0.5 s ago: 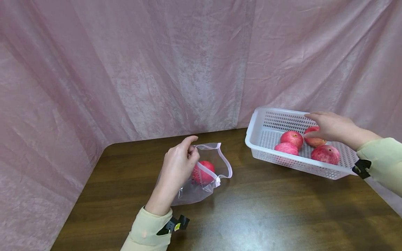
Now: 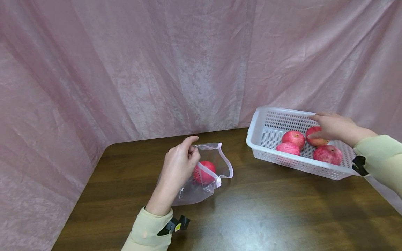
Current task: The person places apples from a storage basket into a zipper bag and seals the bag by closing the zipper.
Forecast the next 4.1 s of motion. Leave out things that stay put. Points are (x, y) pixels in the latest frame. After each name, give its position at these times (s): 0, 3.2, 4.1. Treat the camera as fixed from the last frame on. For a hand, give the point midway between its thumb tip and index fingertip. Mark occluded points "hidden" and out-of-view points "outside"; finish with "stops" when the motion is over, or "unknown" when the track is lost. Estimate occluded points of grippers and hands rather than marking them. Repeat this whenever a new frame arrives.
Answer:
red apple: (317, 137) hidden (313, 122)

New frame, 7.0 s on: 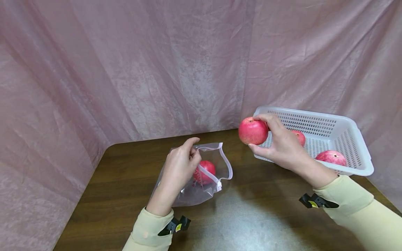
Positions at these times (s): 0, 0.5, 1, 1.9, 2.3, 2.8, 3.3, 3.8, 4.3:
clear zipper bag: hidden (198, 175) (197, 175) (190, 176) (184, 174) (181, 173) stops
red apple: hidden (243, 142) (230, 159) (219, 167) (215, 170) (206, 173) (203, 174) (198, 175) (198, 174)

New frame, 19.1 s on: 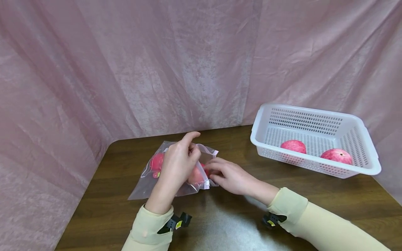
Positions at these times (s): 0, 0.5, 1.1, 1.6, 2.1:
clear zipper bag: (175, 170) (176, 170) (181, 170) (198, 164) (200, 157)
left hand: (194, 142) (191, 138) (188, 137) (190, 138) (185, 134)
right hand: (205, 173) (217, 169) (216, 164) (217, 151) (217, 136)

